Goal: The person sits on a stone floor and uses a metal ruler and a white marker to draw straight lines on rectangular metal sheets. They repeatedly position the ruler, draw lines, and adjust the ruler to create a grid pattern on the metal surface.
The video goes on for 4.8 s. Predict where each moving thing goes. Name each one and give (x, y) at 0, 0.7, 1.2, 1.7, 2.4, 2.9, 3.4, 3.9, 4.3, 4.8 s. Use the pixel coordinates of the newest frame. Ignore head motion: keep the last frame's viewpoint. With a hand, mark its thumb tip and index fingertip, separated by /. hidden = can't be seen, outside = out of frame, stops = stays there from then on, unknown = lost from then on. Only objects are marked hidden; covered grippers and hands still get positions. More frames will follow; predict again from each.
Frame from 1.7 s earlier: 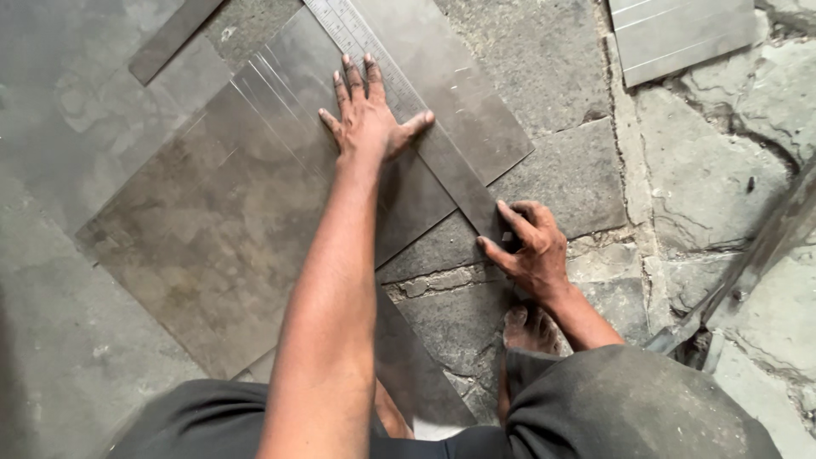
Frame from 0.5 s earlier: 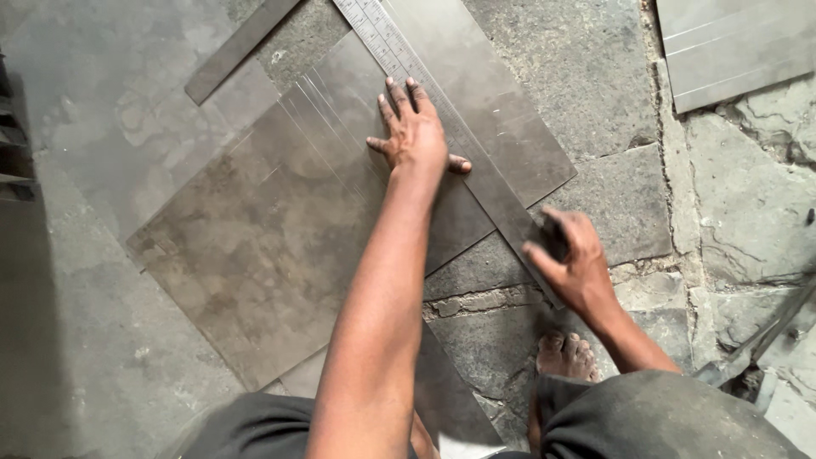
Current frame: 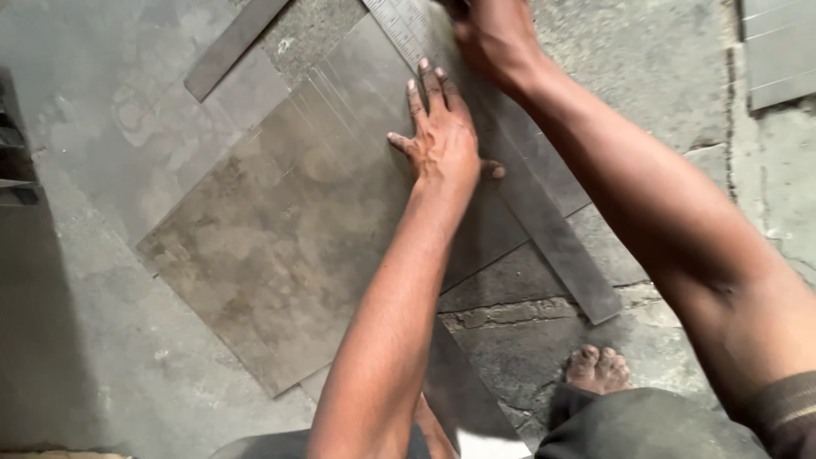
L-shaped steel square ruler: (465, 121) (479, 117) (476, 118) (466, 98) (404, 140) outside (194, 389) (346, 300) (408, 287) (431, 261)
large rectangular scribed metal sheet: (363, 179) (363, 179) (363, 179) (363, 179) (363, 179) (405, 201) (514, 194) (513, 100) (443, 212) (443, 212)
small dark scribing marker: (607, 244) (632, 235) (612, 220) (594, 205) (628, 197) hidden hidden hidden hidden (522, 210)
left hand: (498, 170)/(439, 69) (511, 170)/(455, 69) (501, 167)/(474, 98) (500, 164)/(459, 81) (436, 121)/(386, 124) outside (233, 414)/(158, 373) (358, 344)/(323, 297) (393, 335)/(377, 279) (385, 309)/(370, 273)

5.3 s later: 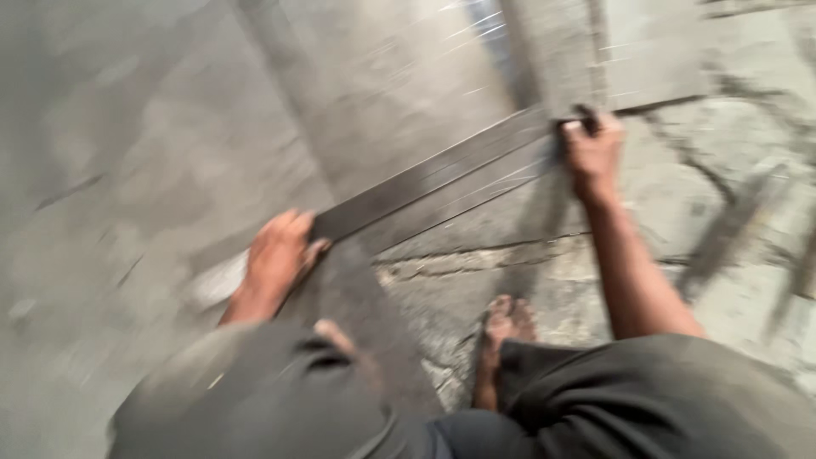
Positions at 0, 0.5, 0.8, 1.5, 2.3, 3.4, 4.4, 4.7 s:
L-shaped steel square ruler: (389, 195) (405, 188) (403, 192) (404, 184) (408, 188) (400, 198) (261, 336) (267, 332)
small dark scribing marker: (580, 119) (586, 123) (588, 115) (588, 112) (396, 217) hidden (455, 188) (424, 201)
left hand: (324, 243)/(310, 216) (338, 237)/(318, 221) (338, 240)/(319, 223) (333, 226)/(321, 211) (346, 231)/(327, 220) (332, 227)/(324, 221) (309, 342)/(304, 298) (314, 331)/(316, 290)
right hand: (569, 123)/(575, 105) (576, 123)/(583, 109) (589, 116)/(583, 100) (587, 114)/(578, 103) (396, 219)/(393, 214) (439, 236)/(428, 237) (460, 202)/(446, 191) (424, 202)/(416, 193)

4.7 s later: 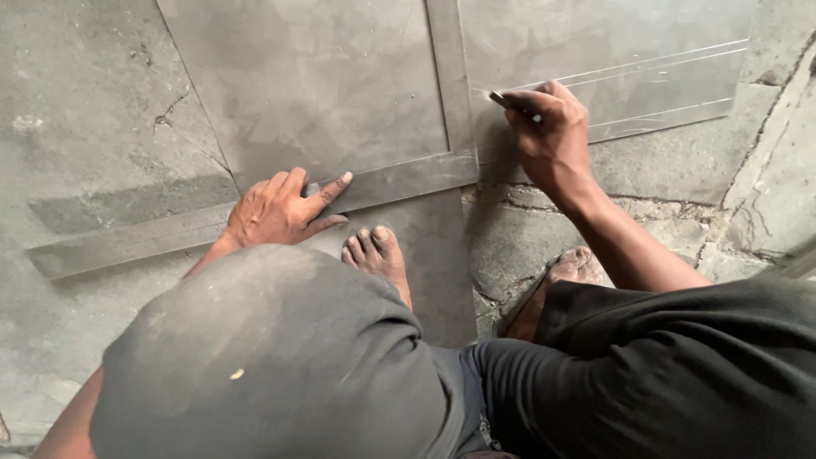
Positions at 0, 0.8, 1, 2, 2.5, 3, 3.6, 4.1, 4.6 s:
L-shaped steel square ruler: (287, 210) (289, 213) (292, 204) (221, 146) (254, 166) (275, 96) (462, 59) outside outside
large rectangular scribed metal sheet: (599, 38) (599, 38) (599, 38) (599, 38) outside outside outside stops
small dark scribing marker: (510, 105) (495, 176) (482, 96) (626, 160) (684, 159) outside (773, 105) (667, 177) (688, 173)
left hand: (339, 223)/(351, 178) (333, 226)/(351, 181) (335, 222)/(351, 177) (242, 199)/(205, 167) (246, 181)/(227, 184) (292, 157)/(256, 90) (497, 76)/(516, 5) (543, 32)/outside (544, 39)/outside
right hand: (510, 106)/(504, 92) (500, 182)/(484, 169) (485, 104)/(483, 98) (639, 141)/(625, 146) (650, 139)/(652, 168) (795, 81)/(777, 99) (747, 102)/(761, 89) (650, 185)/(652, 165) (675, 178)/(685, 159)

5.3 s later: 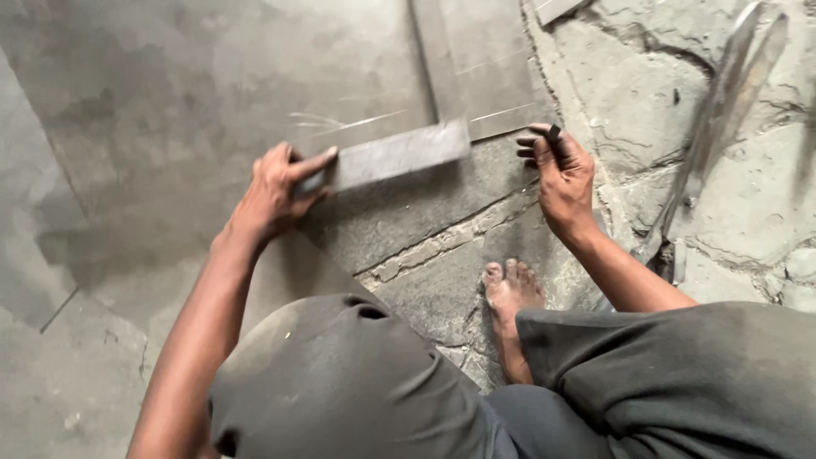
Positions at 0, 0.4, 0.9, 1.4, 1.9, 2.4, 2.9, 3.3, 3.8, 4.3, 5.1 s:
L-shaped steel square ruler: (287, 191) (282, 202) (288, 189) (285, 186) (279, 190) (275, 192) (283, 190) (281, 196) (279, 196) (279, 197) (269, 201)
small dark scribing marker: (555, 140) (567, 106) (521, 49) (499, 60) (502, 63) (498, 63) (439, 18) (427, 19) (457, 93) (459, 148) (511, 116)
left hand: (326, 196)/(333, 152) (331, 210)/(343, 161) (325, 202)/(340, 156) (325, 202)/(339, 157) (322, 202)/(335, 158) (319, 206)/(332, 161) (323, 206)/(337, 162) (319, 210)/(336, 166) (319, 211)/(333, 166) (318, 210)/(335, 163) (307, 213)/(323, 172)
right hand: (537, 143)/(530, 130) (557, 122)/(548, 117) (521, 74)/(521, 46) (493, 91)/(513, 37) (495, 92)/(516, 41) (489, 89)/(510, 35) (446, 44)/outside (448, 49)/outside (471, 120)/(461, 76) (478, 174)/(458, 133) (509, 138)/(519, 89)

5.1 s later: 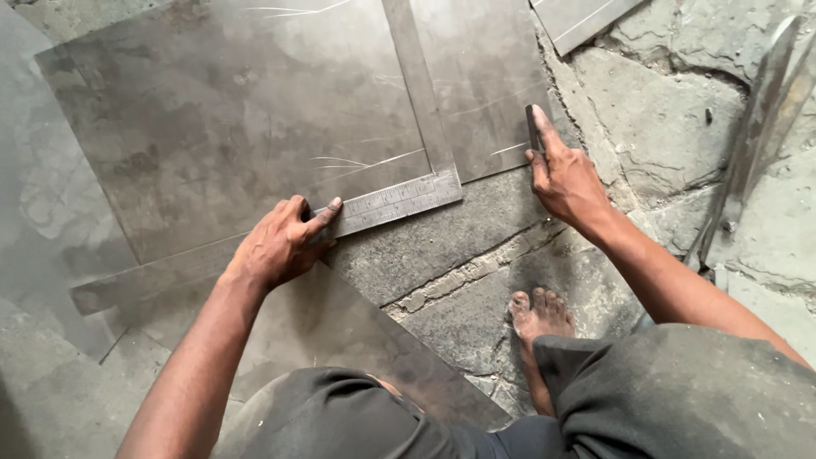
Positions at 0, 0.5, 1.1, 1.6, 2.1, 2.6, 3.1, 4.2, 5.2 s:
L-shaped steel square ruler: (291, 235) (287, 235) (293, 236) (285, 238) (285, 242) (303, 246) (318, 347) (277, 337) (283, 229)
large rectangular scribed metal sheet: (300, 92) (300, 92) (300, 92) (300, 92) (300, 92) (300, 92) (321, 89) (417, 39) (386, 112)
small dark scribing marker: (533, 128) (528, 121) (472, 81) (459, 157) (417, 36) (519, 155) (545, 36) (569, 207) (501, 233)
left hand: (328, 242)/(340, 202) (326, 244)/(338, 204) (329, 245)/(340, 205) (321, 247)/(335, 204) (322, 249)/(334, 207) (330, 256)/(339, 209) (304, 374)/(273, 359) (296, 354)/(254, 336) (323, 223)/(310, 183)
right hand: (532, 152)/(541, 98) (524, 148)/(536, 97) (482, 105)/(473, 58) (494, 167)/(450, 138) (432, 48)/(415, 25) (528, 177)/(525, 144) (542, 56)/(554, 16) (593, 153)/(584, 176) (498, 245)/(486, 230)

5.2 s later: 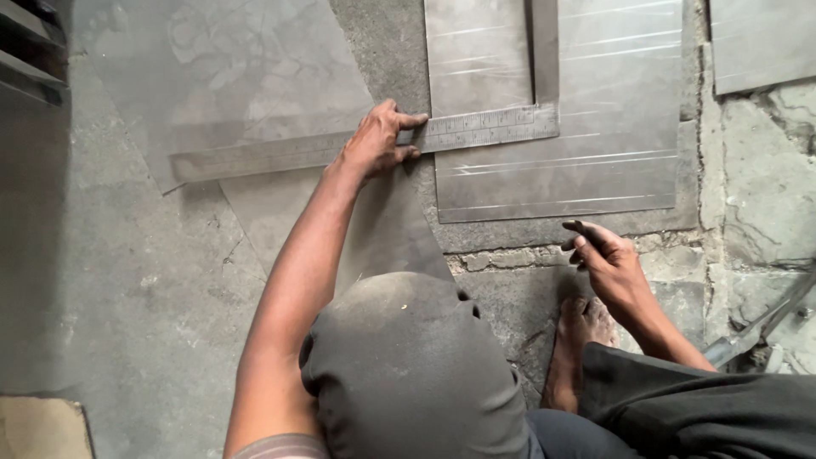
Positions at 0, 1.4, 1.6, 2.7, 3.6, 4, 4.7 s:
small dark scribing marker: (581, 231) (587, 221) (591, 220) (589, 211) stops
left hand: (414, 156)/(424, 114) (413, 157)/(423, 118) (413, 158)/(423, 118) (413, 159)/(425, 119) (415, 163)/(413, 128) stops
right hand: (575, 240)/(565, 224) (587, 226)/(579, 222) (587, 225)/(578, 221) (589, 218)/(580, 213) stops

